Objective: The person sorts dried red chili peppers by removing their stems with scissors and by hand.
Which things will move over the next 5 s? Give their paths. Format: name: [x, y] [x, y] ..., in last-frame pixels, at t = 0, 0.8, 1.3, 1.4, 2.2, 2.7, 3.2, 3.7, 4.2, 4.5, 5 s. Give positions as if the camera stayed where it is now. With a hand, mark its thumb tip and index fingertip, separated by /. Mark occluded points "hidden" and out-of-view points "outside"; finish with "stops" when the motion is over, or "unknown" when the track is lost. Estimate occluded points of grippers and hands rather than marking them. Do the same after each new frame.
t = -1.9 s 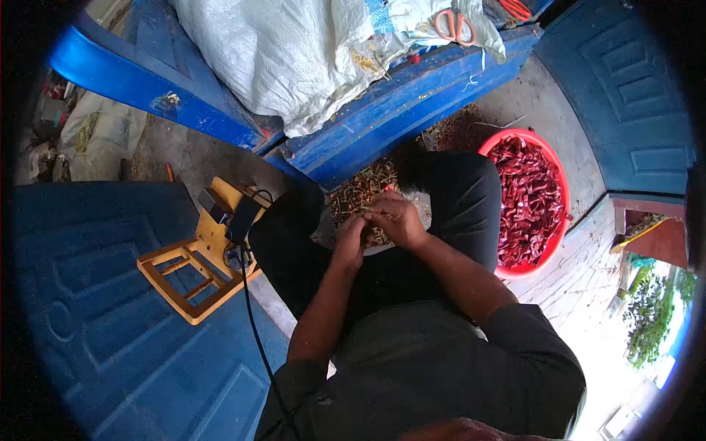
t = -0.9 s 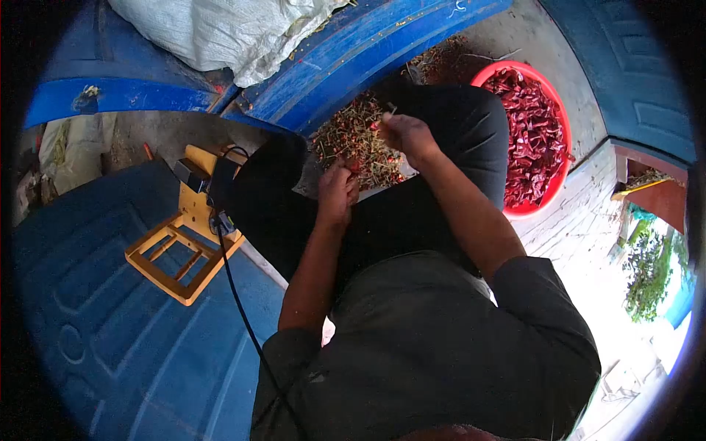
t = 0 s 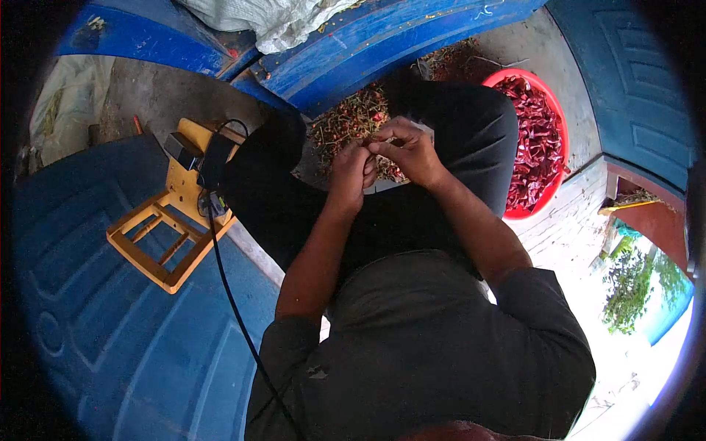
pink-handled scissors: hidden outside outside [498, 3] [400, 154] [404, 151] [409, 149] [407, 147] [410, 149] stops
left hand: [367, 148]/[376, 144] [372, 147]/[379, 144] [365, 145]/[373, 146] [367, 150]/[373, 153] [366, 157]/[375, 157] [370, 160]/[378, 159] [368, 159]/[378, 157] [367, 160]/[378, 156] [368, 161]/[374, 161] stops
right hand: [375, 147]/[373, 139] outside outside [507, 19]/[497, 11] [425, 181]/[420, 141] [438, 185]/[428, 138] [438, 164]/[433, 142] [432, 156]/[432, 140] [435, 160]/[435, 144] [433, 160]/[435, 146] [430, 170]/[437, 155]

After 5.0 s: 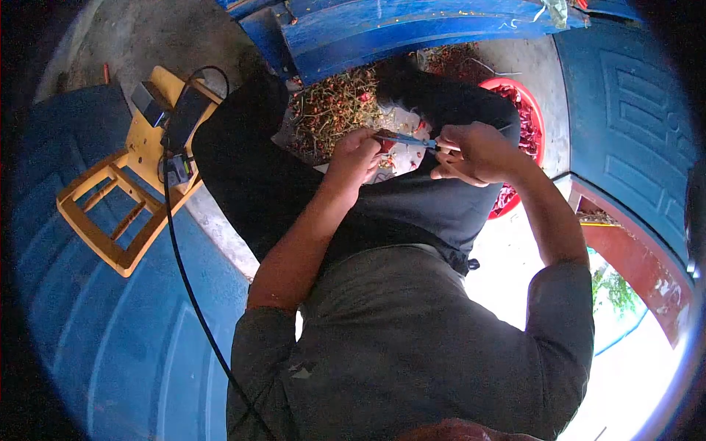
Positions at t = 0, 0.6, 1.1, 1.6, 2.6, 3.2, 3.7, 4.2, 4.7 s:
pink-handled scissors: [432, 146] [428, 145] [422, 145] [471, 109] outside stops
dried red chili pepper: [383, 140] [382, 133] [385, 136] [388, 136] [404, 138] hidden hidden hidden hidden
left hand: [378, 146]/[385, 149] [376, 139]/[380, 137] [379, 142]/[387, 138] [385, 139]/[393, 140] [389, 146]/[393, 146] [380, 154]/[384, 156] [358, 146]/[364, 145] [358, 146]/[364, 146] [366, 148]/[371, 148]
right hand: [442, 164]/[449, 150] [435, 161]/[448, 152] [421, 169]/[432, 151] [461, 124]/[471, 121] [423, 135]/[423, 128] [547, 78]/[551, 67] unknown

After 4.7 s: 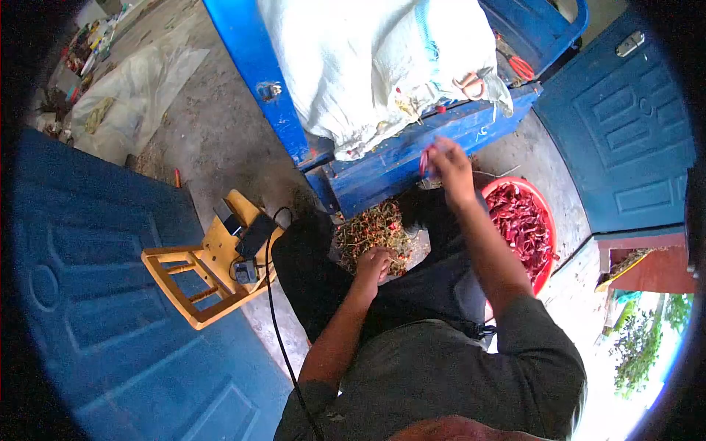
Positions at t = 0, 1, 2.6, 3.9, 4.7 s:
dried red chili pepper: [425, 162] hidden [398, 250] hidden hidden
left hand: [388, 254]/[391, 254] [397, 248]/[406, 250] [393, 245]/[398, 245] [399, 250]/[405, 252] [385, 249]/[390, 247]
right hand: [435, 151]/[433, 147] [402, 265]/[401, 255] [402, 240]/[397, 237] [522, 223]/[529, 215] [393, 99]/[402, 92]

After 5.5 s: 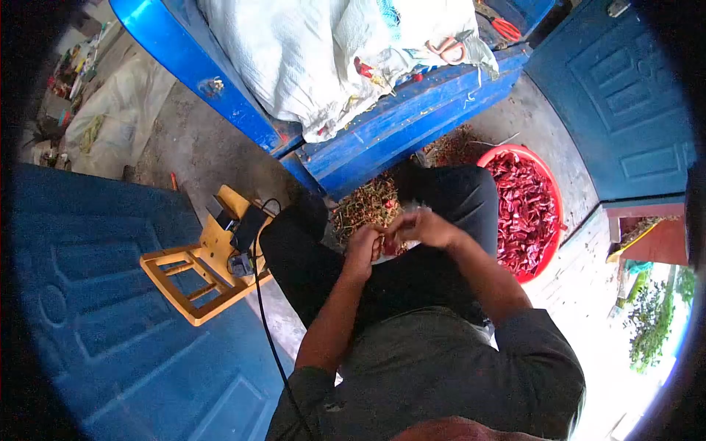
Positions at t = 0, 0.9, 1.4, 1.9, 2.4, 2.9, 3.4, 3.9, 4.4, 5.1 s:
dried red chili pepper: [389, 239] [368, 233] [371, 227] [369, 221] [369, 222] [374, 214] [384, 208] [382, 207] [388, 209] [366, 212]
left hand: [375, 231]/[382, 230] [360, 220]/[370, 222] [365, 220]/[373, 225] [364, 220]/[368, 226] [363, 221]/[365, 225] [371, 212]/[375, 212] [375, 209]/[379, 207] [377, 208]/[379, 207] [379, 209]/[381, 207] [360, 212]/[363, 208]
right hand: [398, 236]/[392, 234] [371, 233]/[373, 225] [373, 225]/[376, 225] [374, 214]/[373, 214] [371, 219]/[370, 219] [380, 210]/[380, 204] [390, 194]/[387, 201] [387, 195]/[390, 202] [394, 193]/[389, 198] [391, 217]/[391, 208]

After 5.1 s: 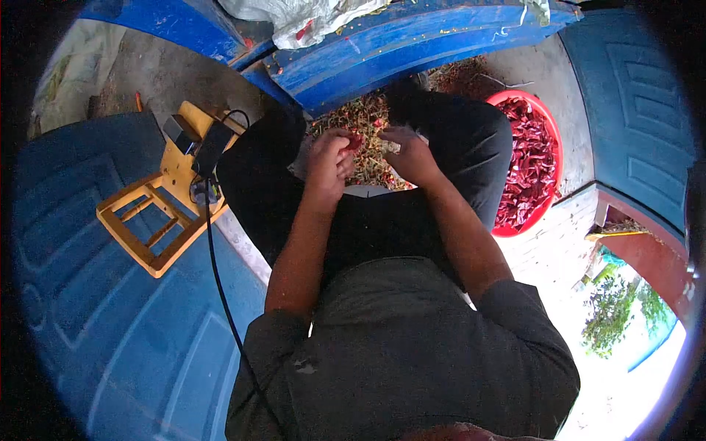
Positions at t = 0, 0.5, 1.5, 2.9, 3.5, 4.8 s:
dried red chili pepper: [352, 143] [352, 153] [414, 152] hidden hidden hidden
dried red chili pepper: hidden hidden hidden [292, 17] [305, 22] [377, 126]
left hand: [345, 142]/[349, 137] [348, 155]/[352, 150] [368, 162]/[372, 157] [353, 168]/[356, 164] [357, 170]/[359, 165] [359, 167]/[362, 163]
right hand: [382, 149]/[384, 138] [378, 163]/[373, 152] [435, 152]/[434, 146] outside [314, 27]/[321, 1] [391, 120]/[385, 115]

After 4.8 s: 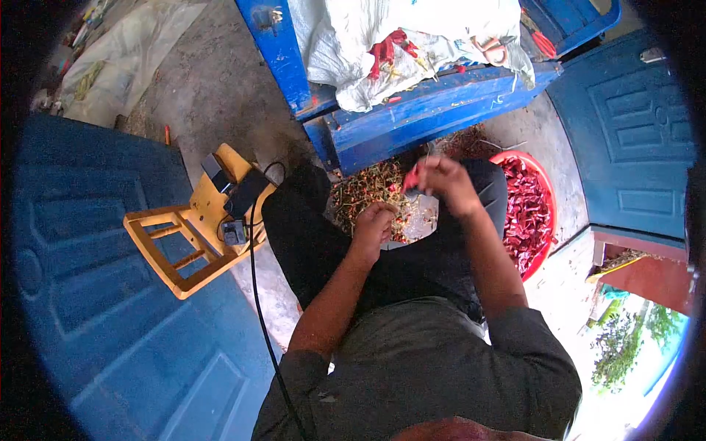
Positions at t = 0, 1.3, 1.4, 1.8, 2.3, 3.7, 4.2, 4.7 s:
dried red chili pepper: [411, 179] [383, 233] [387, 230] [386, 220] [392, 206] [409, 191] [389, 196] [392, 200]
left hand: [392, 214]/[394, 211] [376, 211]/[389, 218] [379, 207]/[392, 214] [382, 209]/[389, 218] [388, 199]/[394, 208] [401, 196]/[405, 199] [386, 201]/[392, 200] [391, 203]/[393, 205]
right hand: [422, 174]/[417, 171] [388, 236]/[387, 225] [394, 225]/[396, 214] [394, 214]/[390, 211] [401, 197]/[401, 196] [426, 175]/[422, 181] [412, 195]/[409, 181] [400, 201]/[398, 192]

